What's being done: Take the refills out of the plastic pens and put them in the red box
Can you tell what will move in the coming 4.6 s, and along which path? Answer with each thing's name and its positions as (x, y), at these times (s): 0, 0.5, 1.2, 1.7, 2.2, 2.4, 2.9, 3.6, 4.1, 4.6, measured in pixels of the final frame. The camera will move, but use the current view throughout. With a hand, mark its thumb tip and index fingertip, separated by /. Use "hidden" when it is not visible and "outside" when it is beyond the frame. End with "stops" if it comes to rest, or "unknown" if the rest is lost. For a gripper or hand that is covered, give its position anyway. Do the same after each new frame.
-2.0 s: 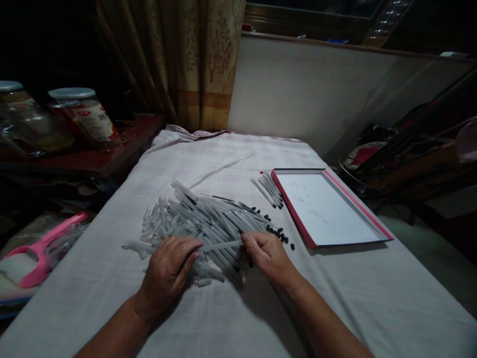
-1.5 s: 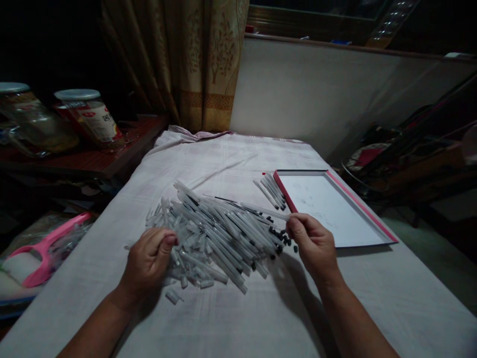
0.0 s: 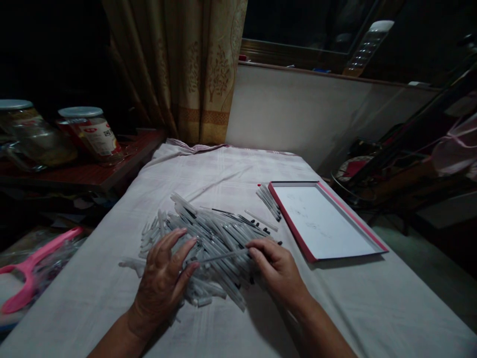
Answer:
translucent plastic pen: (222, 258) (223, 257) (221, 259) (222, 258) (222, 260) (222, 260) (221, 260) (213, 250) (216, 252) (204, 241)
left hand: (190, 258)/(194, 241) (195, 266)/(200, 259) (194, 267)/(197, 263) (195, 267)/(198, 263) (196, 267)/(198, 264) (196, 267)/(198, 264) (196, 266)/(198, 264) (190, 261)/(192, 254) (190, 262)/(194, 256) (183, 255)/(183, 248)
right hand: (253, 247)/(245, 248) (245, 253)/(246, 259) (249, 258)/(244, 258) (250, 258)/(245, 256) (249, 257)/(245, 252) (249, 257)/(244, 252) (247, 256)/(243, 253) (265, 224)/(261, 226) (241, 244)/(244, 260) (269, 225)/(265, 230)

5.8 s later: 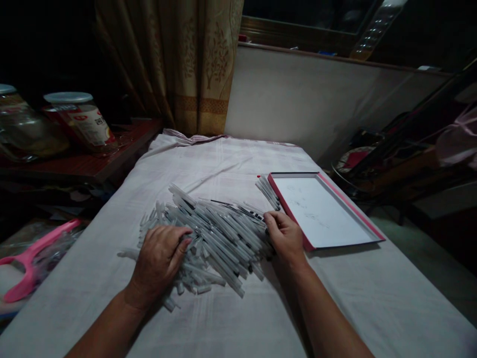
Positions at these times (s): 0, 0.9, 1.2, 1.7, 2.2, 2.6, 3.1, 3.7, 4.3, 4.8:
translucent plastic pen: (266, 196) (264, 193) (260, 195) (214, 225) (214, 236) (213, 240) (215, 239) (215, 240) (207, 234) (211, 237)
left hand: (185, 240)/(187, 235) (182, 240)/(187, 225) (182, 239)/(188, 226) (187, 242)/(188, 221) (185, 246)/(189, 238) (185, 249)/(188, 243) stops
right hand: (269, 212)/(266, 219) (272, 203)/(272, 200) (268, 203)/(268, 202) (241, 230)/(232, 230) (239, 227)/(239, 243) (243, 235)/(238, 232) (244, 233)/(242, 234) (242, 234)/(240, 234) (266, 218)/(263, 218) (275, 221)/(271, 222)

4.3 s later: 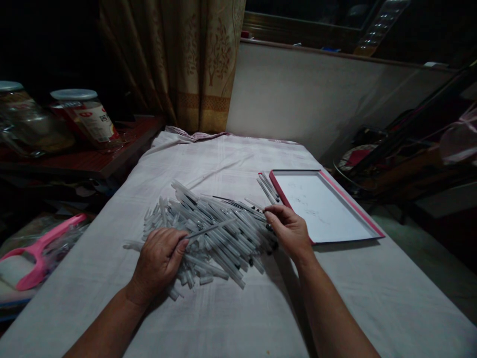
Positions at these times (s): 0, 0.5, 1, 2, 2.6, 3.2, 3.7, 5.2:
translucent plastic pen: (209, 229) (213, 232) (216, 232) (221, 234) (255, 201) hidden hidden hidden
translucent plastic pen: (266, 191) (266, 191) (266, 191) (266, 191) (266, 191) (266, 191) (236, 200) (218, 237)
left hand: (186, 241)/(189, 238) (188, 242)/(192, 237) (188, 242)/(191, 236) (193, 245)/(197, 236) (167, 227)/(173, 236) (183, 237)/(193, 225) (187, 240)/(191, 222) (189, 248)/(193, 237)
right hand: (267, 214)/(263, 214) (275, 217)/(271, 219) (246, 225)/(244, 235) (244, 221)/(244, 242) (275, 210)/(270, 206) (273, 207)/(270, 205) (260, 213)/(257, 214) (251, 237)/(247, 235)

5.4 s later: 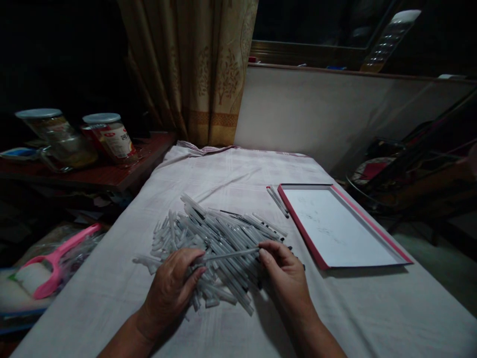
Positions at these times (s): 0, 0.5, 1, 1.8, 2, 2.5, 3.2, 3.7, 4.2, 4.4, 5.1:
translucent plastic pen: (230, 255) (227, 256) (230, 255) (230, 257) (227, 258) (223, 254) (226, 252) (220, 248) (217, 246) (232, 256) (272, 222)
left hand: (200, 267)/(203, 254) (201, 265)/(202, 252) (202, 263)/(205, 257) (202, 267)/(203, 258) (200, 264)/(201, 260) (192, 261)/(195, 264) (198, 262)/(198, 258) (194, 258)/(193, 254) (194, 259)/(193, 250) (203, 266)/(202, 259) (193, 254)/(196, 254)
right hand: (260, 251)/(257, 249) (257, 250)/(256, 251) (258, 251)/(258, 254) (256, 252)/(256, 257) (255, 254)/(255, 257) (263, 251)/(261, 250) (274, 246)/(267, 245) (289, 238)/(286, 243) (288, 240)/(285, 240) (270, 251)/(266, 264) (292, 232)/(285, 236)

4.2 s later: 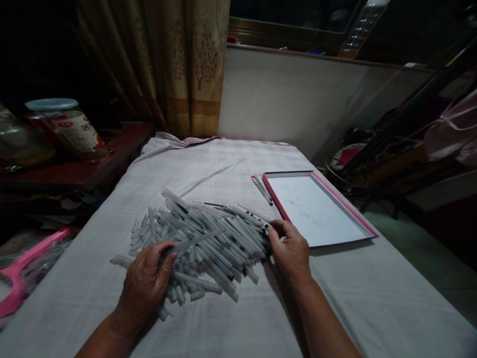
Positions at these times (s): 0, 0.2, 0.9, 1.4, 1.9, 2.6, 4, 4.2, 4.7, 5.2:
translucent plastic pen: (198, 240) (213, 249) (254, 211) hidden hidden hidden hidden hidden hidden hidden
translucent plastic pen: (262, 191) (262, 191) (262, 191) (259, 189) (246, 194) (209, 248) (208, 250) (209, 249) (210, 251) (204, 250)
left hand: (174, 255)/(173, 246) (183, 262)/(184, 254) (173, 251)/(176, 250) (179, 253)/(186, 240) (177, 255)/(186, 244) (184, 261)/(188, 252) (181, 262)/(182, 257) (182, 261)/(183, 253) (181, 264)/(186, 258) (177, 262)/(179, 259)
right hand: (270, 227)/(268, 227) (252, 239)/(249, 252) (273, 219)/(268, 224) (269, 205)/(266, 202) (261, 199)/(259, 201) (234, 240)/(233, 238) (235, 242)/(239, 238) (237, 237)/(239, 238) (236, 240)/(239, 239) (252, 229)/(252, 229)

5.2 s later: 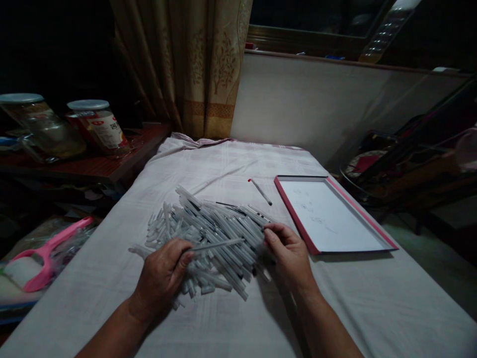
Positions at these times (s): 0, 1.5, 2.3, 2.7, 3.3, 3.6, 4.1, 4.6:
translucent plastic pen: (217, 246) (213, 239) (226, 250) (272, 216) hidden hidden hidden hidden
translucent plastic pen: (262, 192) (262, 192) (262, 192) (262, 192) (262, 192) (259, 193) (228, 251) (228, 250)
left hand: (192, 254)/(193, 252) (192, 252)/(191, 245) (204, 263)/(203, 253) (188, 249)/(190, 249) (199, 252)/(207, 241) (197, 254)/(204, 244) (202, 257)/(205, 245) (201, 258)/(201, 255)
right hand: (265, 229)/(264, 230) (276, 229)/(273, 228) (246, 239)/(248, 260) (287, 225)/(280, 227) (274, 209)/(272, 205) (273, 202)/(271, 203) (252, 243)/(254, 253) (252, 245)/(249, 238)

